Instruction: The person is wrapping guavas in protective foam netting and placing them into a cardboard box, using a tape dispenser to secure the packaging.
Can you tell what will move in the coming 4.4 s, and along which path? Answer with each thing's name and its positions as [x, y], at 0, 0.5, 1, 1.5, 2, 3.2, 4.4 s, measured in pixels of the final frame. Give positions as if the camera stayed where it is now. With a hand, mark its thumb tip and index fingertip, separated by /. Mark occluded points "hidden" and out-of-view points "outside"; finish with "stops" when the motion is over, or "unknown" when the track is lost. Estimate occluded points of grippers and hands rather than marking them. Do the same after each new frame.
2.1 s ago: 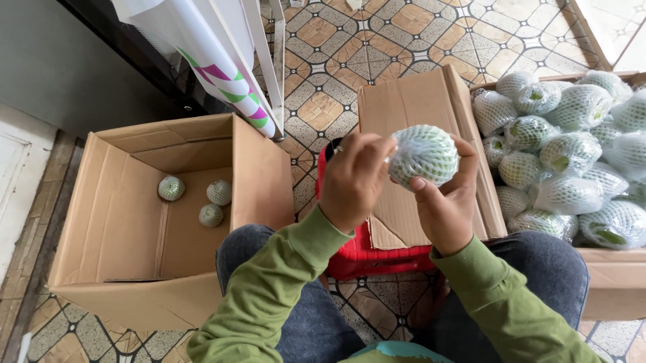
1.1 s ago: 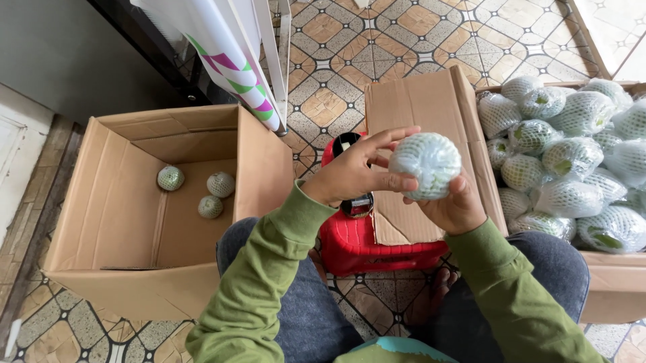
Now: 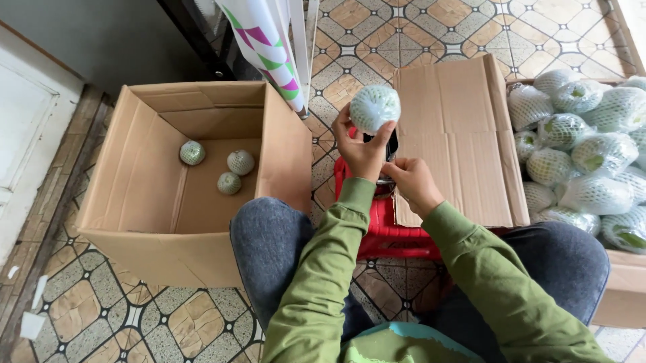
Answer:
green guava in white foam net and plastic wrap: [374, 109] [377, 113] [379, 117] [381, 109] [424, 131] [434, 142] [434, 143]
left hand: [400, 123]/[352, 103] [396, 123]/[353, 109] [385, 123]/[362, 112] [386, 125]/[356, 98] [446, 157]/[405, 104] [431, 141]/[416, 115] [412, 131]/[416, 128]
right hand: [384, 166]/[386, 176] [389, 176]/[391, 191] [385, 199]/[381, 209] [400, 205]/[395, 215] [449, 155]/[472, 167] [455, 158]/[466, 169] [468, 149]/[466, 143]

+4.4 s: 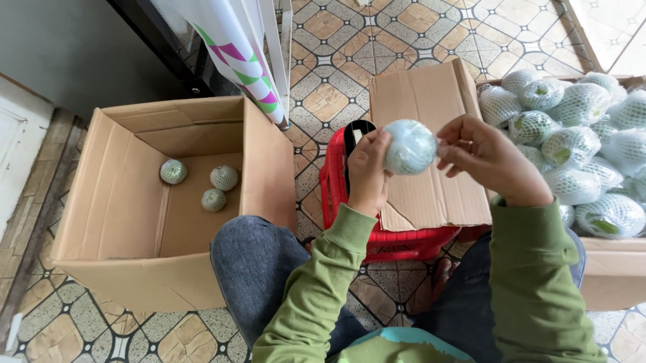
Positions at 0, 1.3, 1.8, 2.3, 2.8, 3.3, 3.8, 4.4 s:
green guava in white foam net and plastic wrap: [408, 147] [348, 129] [352, 127] [367, 132] [393, 143] [394, 150] [402, 158] [402, 144]
left hand: [386, 138]/[389, 133] [365, 141]/[335, 120] [370, 137]/[337, 122] [394, 153]/[344, 113] [414, 172]/[371, 120] [416, 182]/[377, 132] [420, 189]/[380, 135] [371, 118]/[412, 134]
right hand: [439, 151]/[438, 145] [359, 173]/[359, 180] [366, 200]/[365, 214] [413, 174]/[410, 178] [424, 166]/[432, 172] [413, 160]/[443, 169] [411, 172]/[447, 154] [423, 191]/[431, 89]

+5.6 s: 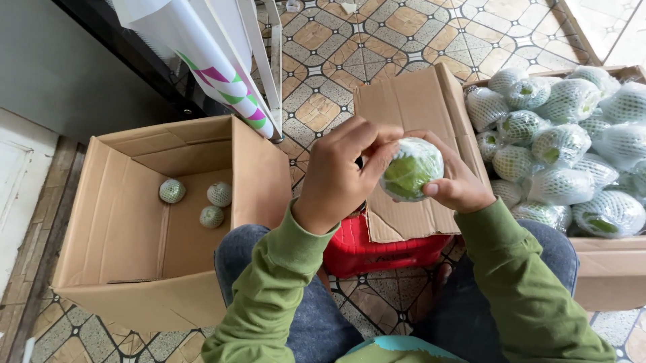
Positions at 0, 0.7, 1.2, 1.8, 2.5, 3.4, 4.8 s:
left hand: [397, 145]/[400, 136] [380, 156]/[375, 148] [387, 143]/[392, 143] [386, 152]/[386, 155] [399, 181]/[397, 180] [387, 143]/[390, 148] [376, 156]/[390, 134]
right hand: [421, 194]/[395, 137] [428, 191]/[396, 141] [452, 184]/[398, 145] [452, 176]/[388, 157] [459, 158]/[397, 160] [446, 170]/[395, 146] [440, 174]/[387, 155]

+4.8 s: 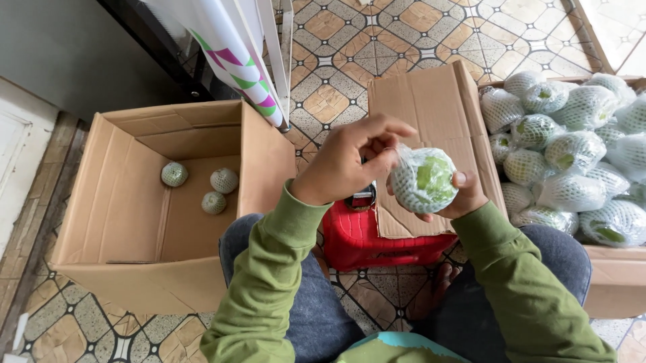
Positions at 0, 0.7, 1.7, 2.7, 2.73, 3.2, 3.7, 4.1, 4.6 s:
green guava in white foam net and plastic wrap: [423, 179] [425, 177] [413, 182] [423, 151] [422, 152] [413, 154] [415, 159] [409, 167] [408, 163]
left hand: [394, 154]/[411, 132] [404, 157]/[409, 151] [408, 174]/[411, 172] [392, 136]/[396, 135] [394, 137]/[398, 136] [391, 138]/[399, 135] [390, 141]/[401, 141] [401, 147]/[408, 146] [397, 145]/[404, 147]
right hand: [455, 176]/[402, 154] [450, 179]/[405, 150] [469, 157]/[398, 158] [422, 192]/[450, 138] [439, 181]/[454, 135] [410, 196]/[434, 129] [457, 175]/[479, 156] [444, 170]/[420, 132] [457, 155]/[443, 125]

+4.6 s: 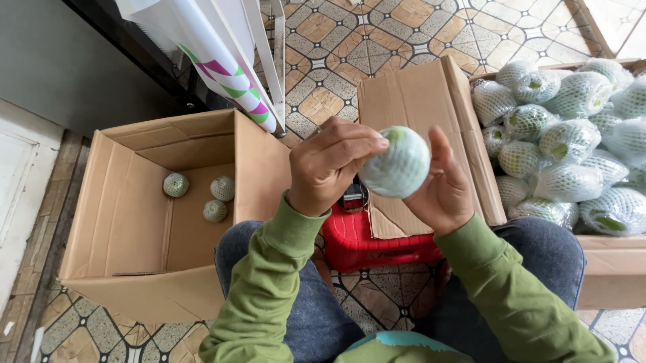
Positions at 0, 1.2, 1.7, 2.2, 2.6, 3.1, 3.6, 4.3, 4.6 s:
green guava in white foam net and plastic wrap: [395, 161] [428, 161] [412, 165] [332, 142] [336, 135] [332, 133] [329, 132] [368, 144] [367, 145]
left hand: [379, 145]/[385, 146] [410, 173]/[387, 117] [422, 207]/[404, 134] [359, 155]/[313, 135] [362, 148]/[317, 128] [355, 142]/[317, 130] [347, 138]/[317, 127] [390, 171]/[351, 130] [390, 173]/[352, 131]
right hand: [446, 151]/[431, 121] [475, 158]/[410, 150] [449, 129]/[390, 166] [358, 176]/[360, 182] [353, 182]/[356, 186] [351, 214]/[356, 224] [366, 212]/[365, 214] [389, 164]/[428, 169] [382, 155]/[425, 159]

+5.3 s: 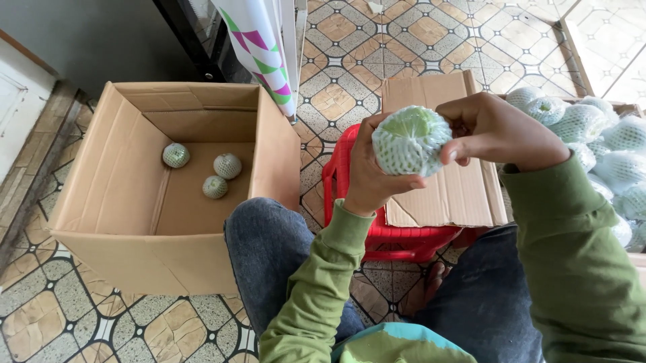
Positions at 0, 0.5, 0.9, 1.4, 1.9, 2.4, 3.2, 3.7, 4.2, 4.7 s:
green guava in white foam net and plastic wrap: [411, 142] [385, 125] [368, 128] [356, 123] [355, 120] [372, 126] [399, 133] [393, 131] [389, 135] [385, 136]
left hand: [424, 180]/[393, 120] [390, 140]/[375, 105] [392, 149]/[347, 109] [382, 134]/[335, 114] [377, 130]/[337, 111] [394, 154]/[353, 105] [416, 166]/[387, 111] [401, 145]/[385, 106] [385, 153]/[380, 108] [357, 143]/[381, 110]
right hand: [443, 161]/[442, 155] [390, 176]/[389, 181] [376, 175]/[374, 178] [376, 166]/[376, 174] [371, 210]/[369, 217] [386, 208]/[386, 218] [410, 145]/[452, 154] [404, 138]/[445, 151] [412, 148]/[443, 163] [428, 127]/[437, 144]

